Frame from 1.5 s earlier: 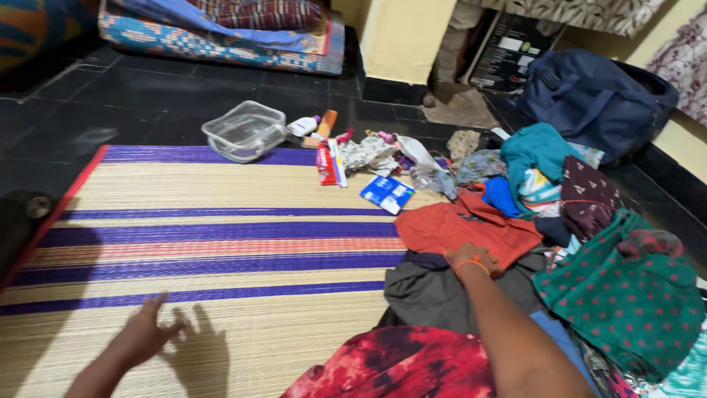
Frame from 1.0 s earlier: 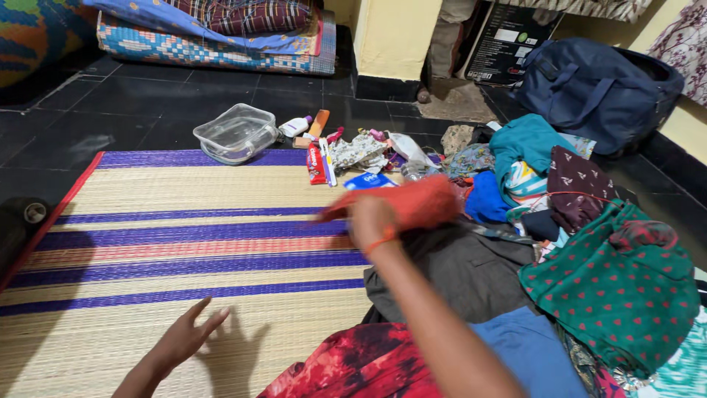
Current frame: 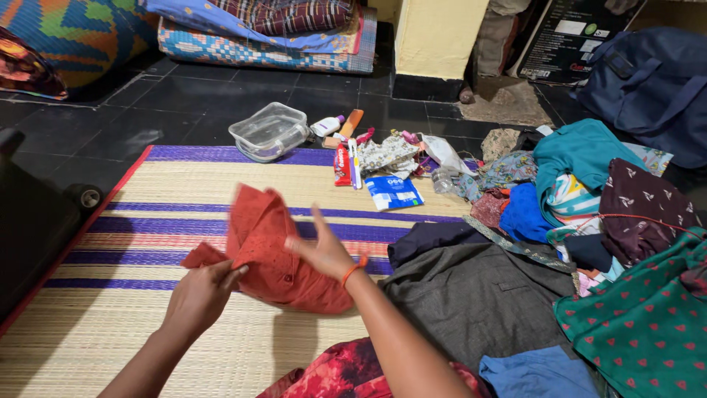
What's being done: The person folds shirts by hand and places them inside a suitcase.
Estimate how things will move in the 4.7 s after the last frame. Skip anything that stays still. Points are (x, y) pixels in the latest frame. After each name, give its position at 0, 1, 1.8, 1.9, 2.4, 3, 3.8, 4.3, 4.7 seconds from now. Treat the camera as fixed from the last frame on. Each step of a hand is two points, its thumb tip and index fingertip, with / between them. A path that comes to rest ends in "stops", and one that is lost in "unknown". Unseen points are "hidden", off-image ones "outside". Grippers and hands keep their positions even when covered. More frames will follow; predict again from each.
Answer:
orange-red button-up shirt: (276, 261) (249, 305) (239, 215) (234, 215) (271, 324) (284, 318) (242, 318) (232, 314) (232, 311)
left hand: (242, 273)/(237, 273) (195, 294)/(199, 305) outside outside (164, 344)/(130, 332) (246, 348)/(241, 340) (241, 289)/(235, 283) (342, 332)/(343, 323) (276, 260)/(285, 275)
right hand: (293, 245)/(313, 213) (306, 279)/(303, 266) (416, 195)/(423, 195) (432, 191)/(439, 189) (361, 241)/(368, 221) (395, 203)/(405, 206) (361, 218)/(368, 218) (343, 256)/(351, 257) (286, 289)/(281, 283)

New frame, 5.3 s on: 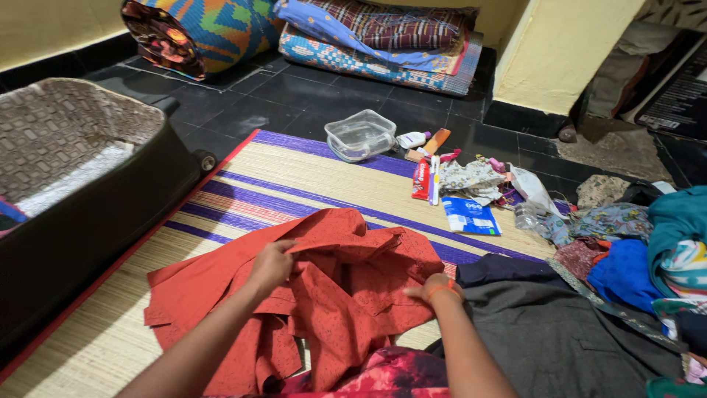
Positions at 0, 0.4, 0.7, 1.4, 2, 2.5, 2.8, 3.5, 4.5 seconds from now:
orange-red button-up shirt: (304, 293) (283, 281) (267, 268) (201, 58) (276, 228) (274, 231) (266, 236) (245, 244) (260, 240)
left hand: (291, 255)/(305, 245) (182, 222)/(199, 204) outside/(34, 184) outside (183, 304)/(184, 301) (309, 282)/(276, 271) (286, 294)/(278, 281) (269, 304)/(275, 297) (287, 300)/(293, 300)
right hand: (402, 296)/(430, 287) (415, 245)/(417, 235) (532, 223)/(534, 186) outside (423, 274)/(421, 271) (382, 265)/(384, 265) (368, 271)/(367, 264) (307, 296)/(307, 287) (295, 303)/(297, 299)

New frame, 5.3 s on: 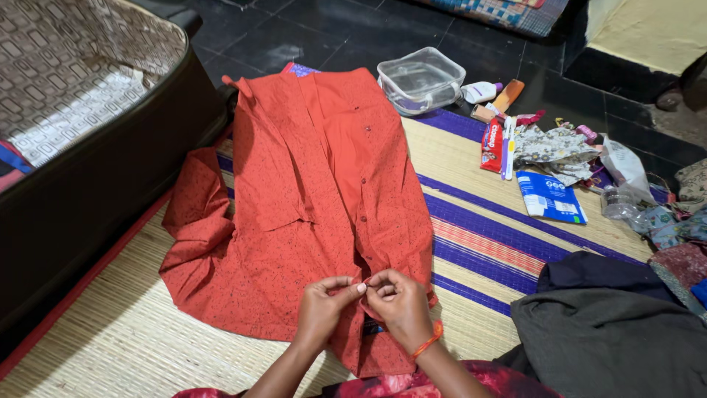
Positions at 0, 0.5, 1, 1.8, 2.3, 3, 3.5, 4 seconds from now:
orange-red button-up shirt: (315, 210) (314, 213) (312, 215) (317, 226) (316, 217) (316, 212) (313, 213) (316, 220)
left hand: (357, 288)/(358, 285) (357, 290)/(360, 284) (355, 287)/(354, 285) (365, 304)/(358, 296) (365, 305)/(362, 301) (363, 293)/(364, 290) (364, 299)/(356, 294) (357, 296)/(356, 293)
right hand: (368, 292)/(369, 289) (371, 290)/(371, 285) (373, 291)/(377, 288) (372, 307)/(372, 303) (374, 302)/(371, 297) (373, 289)/(370, 281) stops

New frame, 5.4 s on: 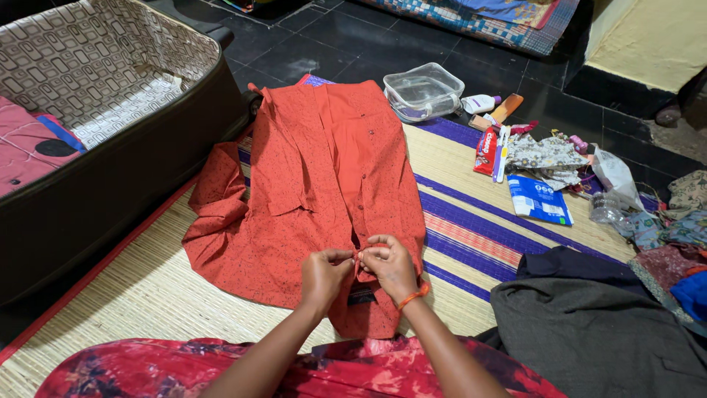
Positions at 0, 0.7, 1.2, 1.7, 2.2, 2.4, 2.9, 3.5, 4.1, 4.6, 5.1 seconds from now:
orange-red button-up shirt: (320, 201) (322, 203) (321, 203) (321, 203) (320, 205) (324, 207) (319, 207) (321, 203) (310, 194) (306, 189) (323, 224)
left hand: (352, 259)/(349, 254) (360, 264)/(357, 260) (354, 259)/(353, 253) (345, 252)/(350, 251) (349, 260)/(346, 255) (348, 255)/(344, 257) (342, 252)/(345, 263) (345, 266)/(353, 242) (291, 228)/(298, 237) (283, 237)/(289, 250) (282, 210)/(287, 226)
right hand: (364, 253)/(371, 241) (363, 258)/(361, 254) (365, 252)/(365, 244) (364, 251)/(372, 231) (365, 251)/(375, 236) (359, 254)/(368, 235) (355, 255)/(362, 237) (362, 248)/(369, 233) (393, 236)/(397, 218) (372, 260)/(374, 248) (429, 222)/(423, 224)

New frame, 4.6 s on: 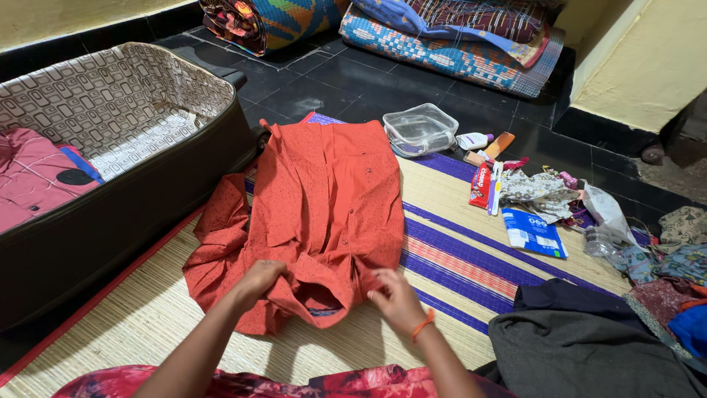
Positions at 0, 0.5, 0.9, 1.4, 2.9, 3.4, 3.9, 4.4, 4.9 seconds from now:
orange-red button-up shirt: (309, 223) (325, 258) (322, 260) (318, 250) (372, 264) (325, 166) (339, 290) (337, 252) (334, 284)
left hand: (285, 271)/(291, 284) (286, 243)/(290, 260) (273, 292)/(266, 286) (251, 274)/(237, 259) (187, 149)/(187, 148) (75, 33)/(87, 13) (195, 375)/(203, 367) (332, 280)/(314, 250) (317, 272)/(312, 269)
right hand: (373, 294)/(375, 282) (428, 256)/(422, 258) (433, 255)/(423, 255) (433, 276)/(445, 274) (687, 194)/(681, 188) outside (519, 365)/(509, 361) (347, 256)/(365, 231) (355, 266)/(364, 249)

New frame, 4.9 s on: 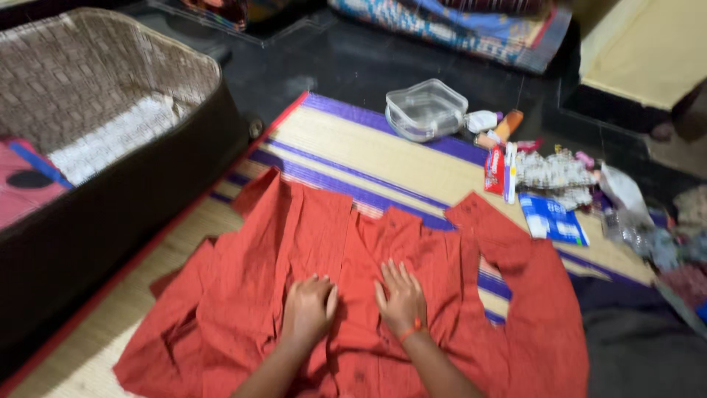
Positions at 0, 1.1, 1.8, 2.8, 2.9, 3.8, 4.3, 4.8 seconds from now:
orange-red button-up shirt: (353, 304) (364, 240) (362, 261) (357, 342) (349, 326) (361, 275) (355, 280) (361, 272)
left hand: (334, 291)/(328, 288) (317, 201)/(267, 166) (234, 328)/(263, 315) (342, 323)/(344, 310) (362, 267)/(346, 242) (352, 294)/(332, 271) (322, 274)/(321, 268) (345, 252)/(335, 256)
right hand: (376, 282)/(384, 262) (434, 195)/(458, 160) (502, 392)/(465, 336) (475, 296)/(462, 278) (396, 255)/(399, 241) (379, 275)/(393, 273) (388, 277)/(388, 280) (396, 220)/(397, 220)

